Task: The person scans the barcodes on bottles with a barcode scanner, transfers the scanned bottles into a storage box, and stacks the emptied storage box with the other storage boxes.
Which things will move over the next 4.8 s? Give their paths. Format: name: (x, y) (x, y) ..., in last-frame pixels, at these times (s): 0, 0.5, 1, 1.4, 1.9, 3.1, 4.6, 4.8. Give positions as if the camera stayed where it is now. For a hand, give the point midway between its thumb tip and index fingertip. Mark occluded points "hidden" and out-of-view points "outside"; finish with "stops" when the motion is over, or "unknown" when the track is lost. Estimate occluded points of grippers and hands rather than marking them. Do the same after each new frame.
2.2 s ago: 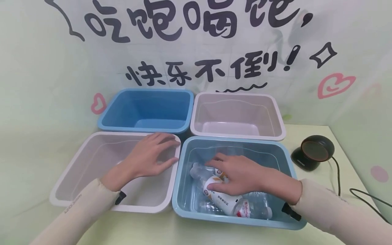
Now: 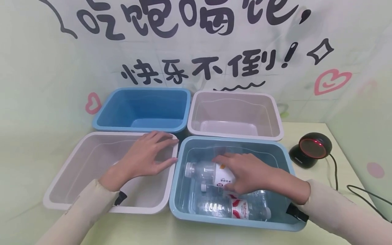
clear bottle with white and orange label: (219, 175) (220, 154) (239, 137) (274, 126) (303, 125) (313, 137) stops
right hand: (213, 175) (216, 156) (236, 140) (270, 127) (301, 127) (312, 137) (315, 136) (316, 135)

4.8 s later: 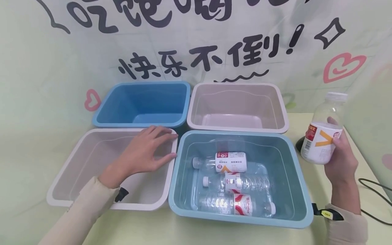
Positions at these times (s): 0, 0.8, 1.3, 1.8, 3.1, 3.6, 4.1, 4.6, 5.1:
clear bottle with white and orange label: (323, 130) (323, 132) (326, 132) (330, 131) (330, 134) (330, 136) (335, 137) (334, 136) (328, 136)
right hand: (325, 127) (313, 130) (319, 130) (322, 134) (318, 134) (316, 135) (324, 132) (326, 133) (321, 134)

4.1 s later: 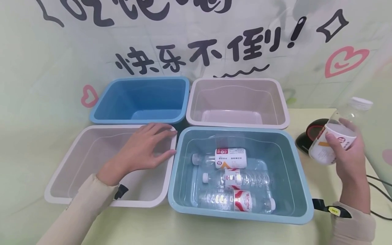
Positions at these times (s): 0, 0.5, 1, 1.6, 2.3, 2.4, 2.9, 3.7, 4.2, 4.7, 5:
clear bottle with white and orange label: (337, 133) (335, 132) (329, 132) (330, 132) (328, 134) (328, 134) (324, 133) (317, 133) (312, 132) (307, 121) (304, 115)
right hand: (326, 128) (327, 129) (322, 130) (322, 130) (318, 131) (317, 131) (315, 132) (310, 133) (304, 131) (298, 118) (294, 112)

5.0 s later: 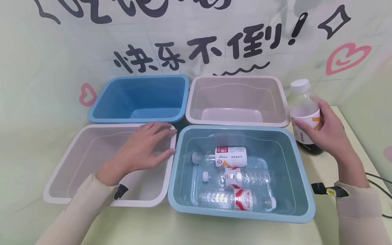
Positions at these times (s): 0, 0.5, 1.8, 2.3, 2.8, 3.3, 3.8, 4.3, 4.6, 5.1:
clear bottle with white and orange label: (305, 113) (296, 101) (246, 85) (232, 85) (225, 91) (225, 91) (228, 113) stops
right hand: (295, 110) (287, 100) (241, 86) (228, 88) (221, 91) (221, 92) (220, 86) (219, 93) (218, 99) (211, 119)

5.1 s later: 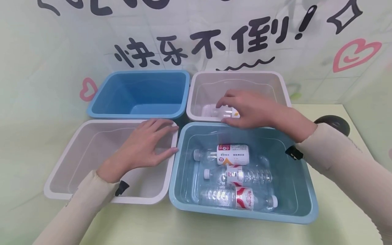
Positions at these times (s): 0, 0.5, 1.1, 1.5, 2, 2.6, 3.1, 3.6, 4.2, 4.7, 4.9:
clear water bottle with red and white label: (239, 175) (239, 175) (239, 175) (239, 175) (237, 175) (236, 175) (236, 175) (233, 174) (238, 162) (269, 142) (283, 134)
right hand: (215, 115) (209, 136) (208, 155) (211, 169) (216, 176) (217, 178) (214, 175) (210, 172) (217, 156) (254, 127) (274, 117)

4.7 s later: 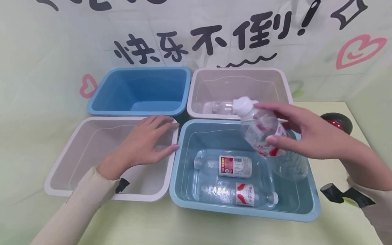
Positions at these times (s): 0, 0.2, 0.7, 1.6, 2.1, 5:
clear water bottle with red and white label: (271, 140) (285, 131) (326, 129) (335, 138) (336, 136) hidden
right hand: (256, 125) (277, 114) (320, 104) (331, 118) (328, 122) unknown

